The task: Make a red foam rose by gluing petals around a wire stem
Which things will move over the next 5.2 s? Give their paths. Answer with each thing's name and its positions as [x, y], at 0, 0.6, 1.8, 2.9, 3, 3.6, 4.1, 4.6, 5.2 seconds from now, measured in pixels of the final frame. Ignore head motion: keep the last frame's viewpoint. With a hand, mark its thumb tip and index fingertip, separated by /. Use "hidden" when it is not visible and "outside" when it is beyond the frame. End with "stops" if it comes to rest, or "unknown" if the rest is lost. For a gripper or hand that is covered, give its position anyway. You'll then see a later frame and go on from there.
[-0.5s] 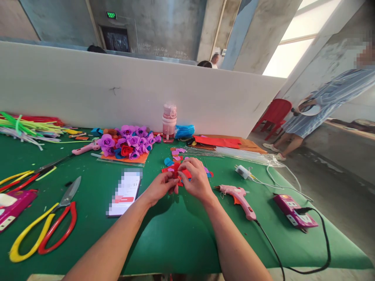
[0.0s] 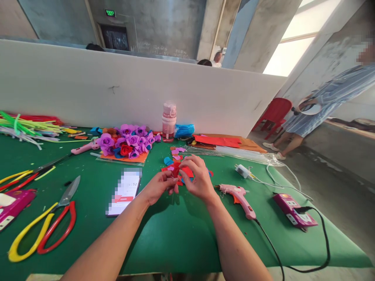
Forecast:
red foam rose: [176, 171] [172, 166] [173, 175] [170, 171] [170, 171] [170, 165] [173, 162] [156, 166] [159, 169]
left hand: [180, 178]/[180, 181] [178, 174]/[178, 176] [171, 173]/[176, 169] [171, 171]/[172, 172] [171, 171]/[173, 172] [167, 169]/[169, 171] [169, 167]/[172, 168] [169, 167]/[172, 166] [172, 169]/[175, 169]
right hand: [182, 171]/[179, 170] [188, 168]/[186, 162] [180, 169]/[178, 171] [175, 172]/[177, 174] [176, 171]/[177, 174] [211, 162]/[209, 167] [211, 178]/[208, 178] [189, 174]/[190, 174] [191, 173]/[190, 174]

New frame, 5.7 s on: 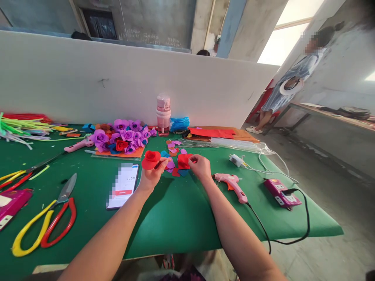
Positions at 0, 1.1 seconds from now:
red foam rose: [151, 160] [163, 162]
red foam petal: [184, 162] [178, 185]
left hand: [167, 160]/[170, 160] [180, 179]/[176, 179]
right hand: [190, 160]/[188, 162] [241, 179]/[238, 184]

